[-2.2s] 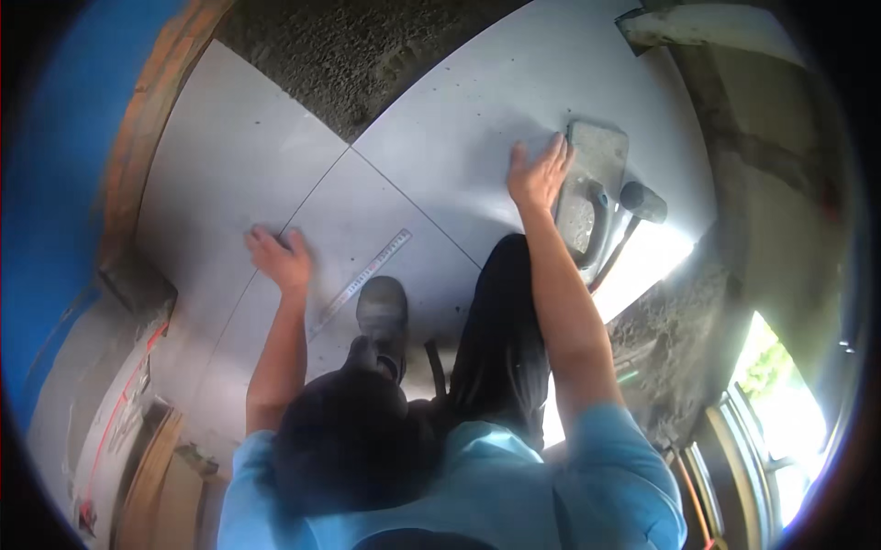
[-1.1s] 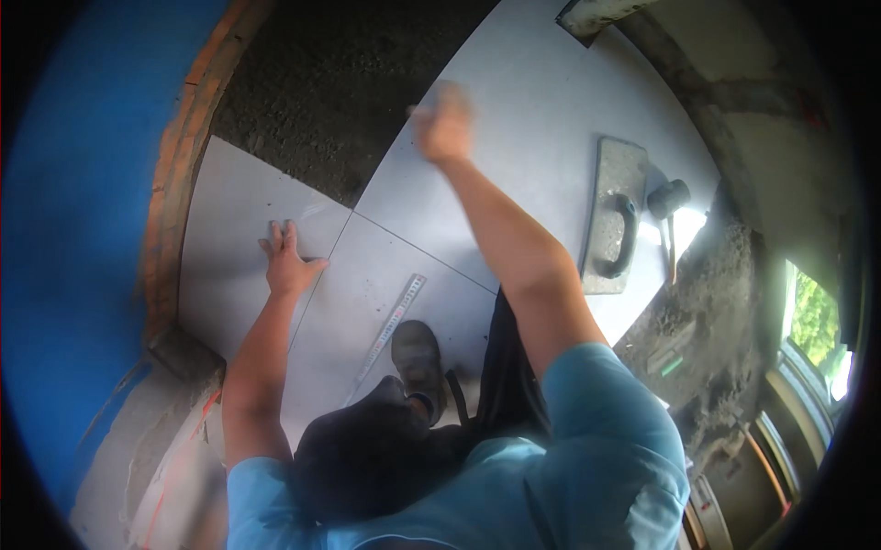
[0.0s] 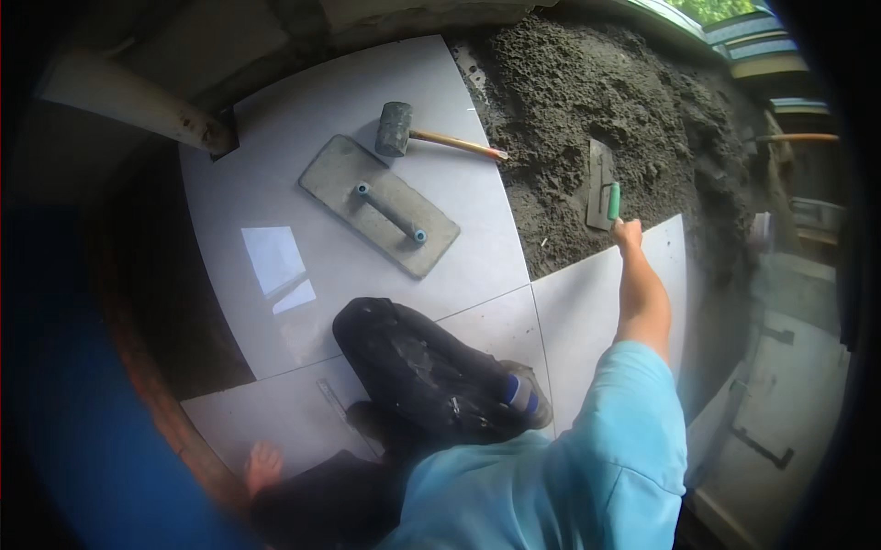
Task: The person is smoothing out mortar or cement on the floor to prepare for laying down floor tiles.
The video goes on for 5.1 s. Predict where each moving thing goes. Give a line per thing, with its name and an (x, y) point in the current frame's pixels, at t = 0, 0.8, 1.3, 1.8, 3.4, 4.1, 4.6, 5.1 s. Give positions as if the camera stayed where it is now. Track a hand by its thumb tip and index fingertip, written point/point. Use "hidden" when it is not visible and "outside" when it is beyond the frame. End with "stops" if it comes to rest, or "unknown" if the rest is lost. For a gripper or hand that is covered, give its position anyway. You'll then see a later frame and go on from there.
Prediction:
steel trowel with green handle: (603, 187) (532, 185) (166, 289) (176, 315) (131, 210) (198, 343) (192, 341) (200, 355)
left hand: (255, 456)/(265, 441) (267, 449)/(250, 447) (253, 414)/(224, 414) (254, 416)/(225, 414) (264, 428)/(230, 426) (251, 419)/(220, 418) stops
right hand: (617, 217)/(631, 224) (545, 185)/(537, 169) (172, 299)/(171, 277) (190, 329)/(188, 309) (146, 214)/(145, 203) (205, 318)/(204, 321) (191, 311)/(189, 315) (189, 332)/(189, 335)

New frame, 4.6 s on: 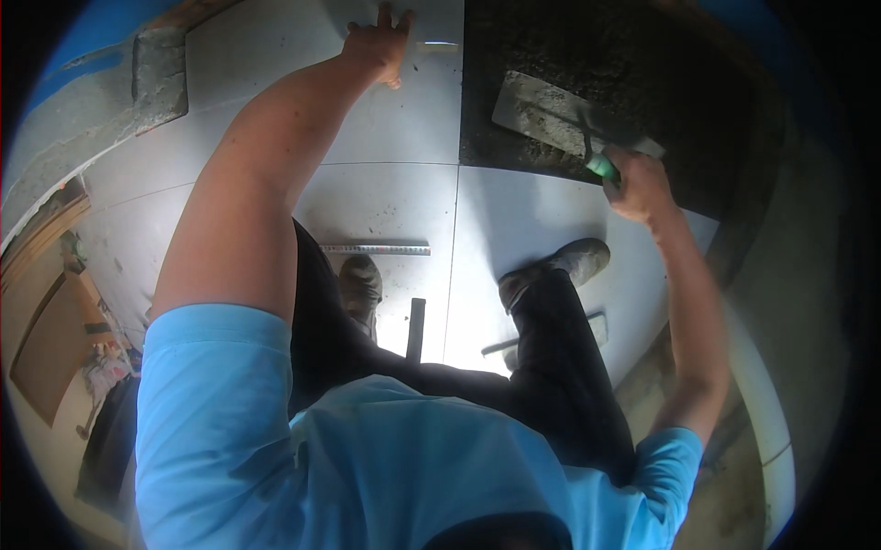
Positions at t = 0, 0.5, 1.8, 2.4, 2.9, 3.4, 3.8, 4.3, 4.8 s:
steel trowel with green handle: (575, 126) (540, 89) (545, 13) outside (541, 66) (531, 160) (549, 137) (534, 151) (538, 141)
left hand: (394, 86)/(408, 9) (387, 78)/(406, 13) (381, 99)/(373, 36) (384, 102)/(375, 37) (382, 99)/(373, 36) (381, 95)/(373, 33) unknown
right hand: (609, 178)/(606, 156) (583, 111)/(575, 93) (590, 33)/(586, 8) outside (581, 66)/(568, 52) (566, 170)/(561, 157) (583, 173)/(583, 156) (561, 183)/(557, 169) (575, 175)/(565, 158)

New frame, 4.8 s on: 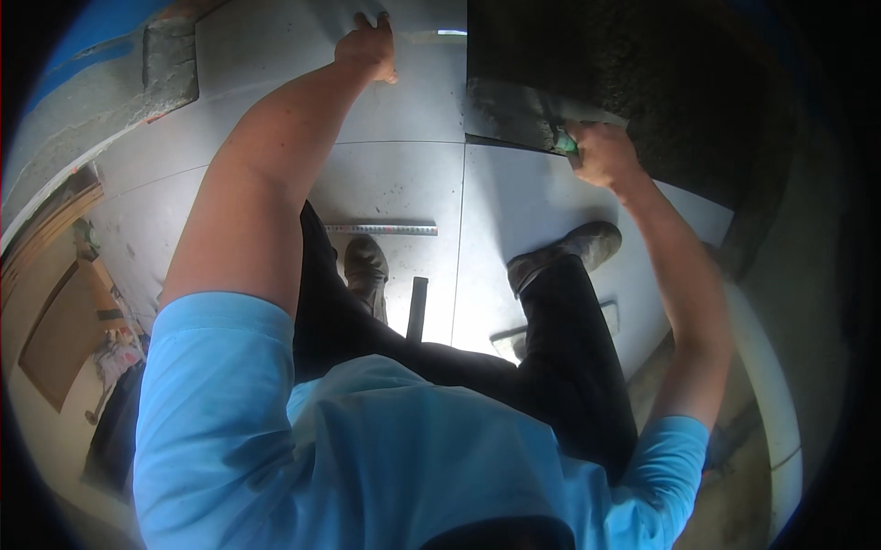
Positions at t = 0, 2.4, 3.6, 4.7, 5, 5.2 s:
steel trowel with green handle: (545, 120) (555, 120) (564, 100) (576, 129) (615, 130) (576, 119)
left hand: (390, 73)/(378, 16) (394, 75)/(380, 16) (400, 75)/(371, 43) (401, 84)/(384, 45) stops
right hand: (584, 154)/(573, 137) (597, 144)/(589, 130) (592, 138)/(586, 118) (614, 151)/(609, 143) (650, 160)/(644, 145) (612, 156)/(602, 137)

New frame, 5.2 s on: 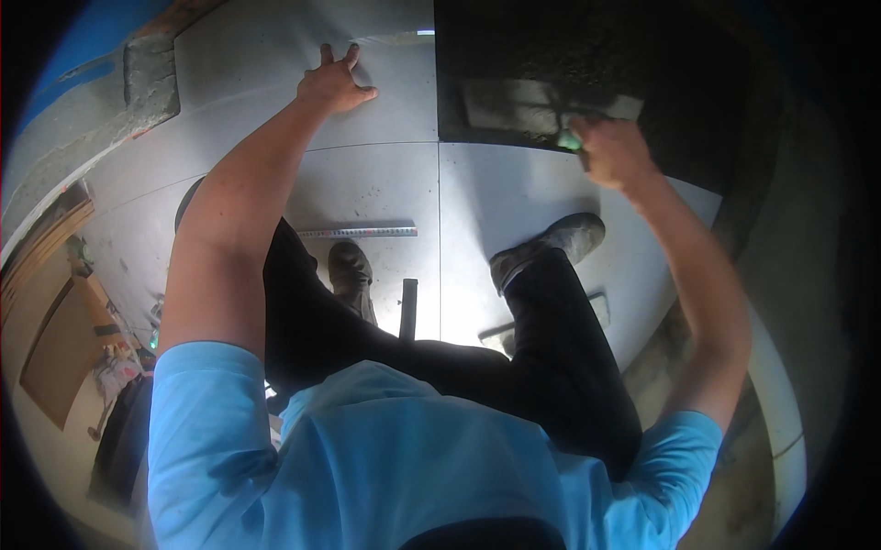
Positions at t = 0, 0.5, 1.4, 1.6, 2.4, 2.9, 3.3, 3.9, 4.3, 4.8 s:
steel trowel with green handle: (551, 111) (546, 118) (593, 136) (615, 272) (568, 481) (650, 291) (397, 198) (423, 158) (485, 125) (578, 95)
left hand: (371, 89)/(353, 46) (370, 89)/(355, 44) (316, 94)/(319, 49) (345, 87)/(343, 35) (357, 94)/(352, 36) (357, 85)/(355, 32) (302, 67)/(337, 53) (329, 71)/(358, 36) (342, 76)/(361, 34) (347, 82)/(357, 34)
right hand: (589, 146)/(579, 127) (583, 147)/(573, 136) (601, 181)/(612, 162) (596, 301)/(610, 295) (590, 462)/(591, 457) (640, 317)/(646, 307) (424, 219)/(422, 213) (446, 170)/(446, 165) (505, 148)/(511, 144) (588, 147)/(586, 124)

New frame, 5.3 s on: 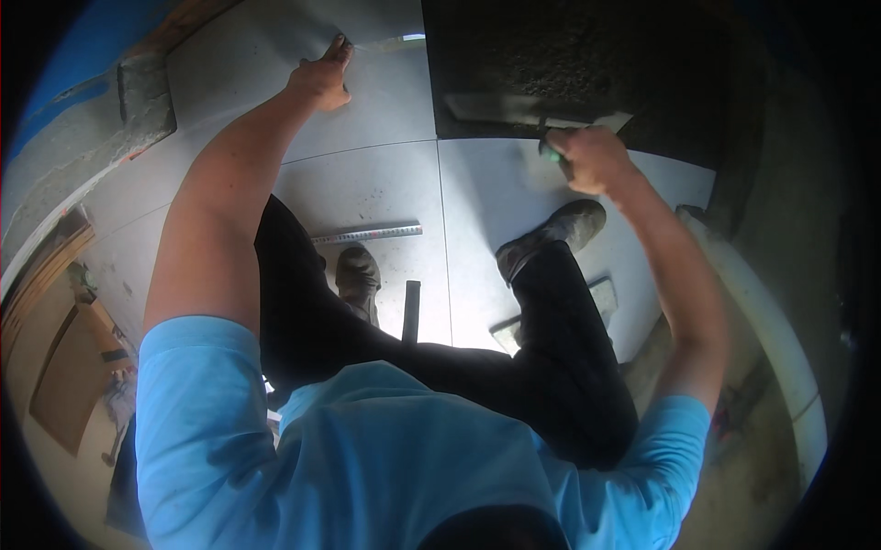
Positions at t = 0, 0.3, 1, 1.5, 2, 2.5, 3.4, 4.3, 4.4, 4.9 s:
steel trowel with green handle: (538, 117) (527, 131) (598, 132) (606, 150) (758, 226) (606, 78) (531, 107) (536, 115) (542, 115) (525, 129)
left hand: (342, 92)/(347, 42) (343, 93)/(348, 44) (340, 90)/(349, 43) (339, 96)/(343, 44) (363, 89)/(366, 38) (351, 95)/(350, 42) stops
right hand: (576, 165)/(558, 146) (564, 176)/(543, 157) (634, 180)/(614, 159) (626, 191)/(624, 190) (737, 225)/(735, 217) (620, 96)/(630, 90) (572, 121)/(566, 102) (567, 125)/(560, 113) (575, 128)/(569, 112) (569, 135)/(560, 120)

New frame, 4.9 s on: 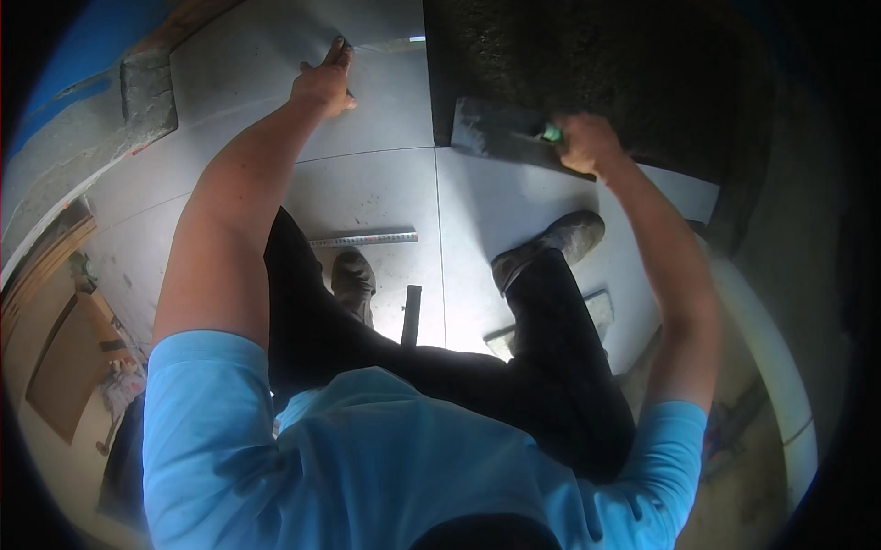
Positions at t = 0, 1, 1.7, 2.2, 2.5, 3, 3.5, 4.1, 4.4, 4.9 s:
steel trowel with green handle: (527, 137) (527, 114) (524, 120) (554, 52) (533, 77) (553, 77) (536, 90) (526, 111) (517, 40) (472, 25)
right hand: (572, 146)/(563, 130) (572, 144)/(553, 127) (568, 141)/(549, 126) (566, 83)/(574, 74) (558, 109)/(565, 98) (575, 125)/(569, 109) (558, 129)/(558, 116) (568, 134)/(555, 124) (562, 69)/(551, 51) (478, 61)/(489, 51)

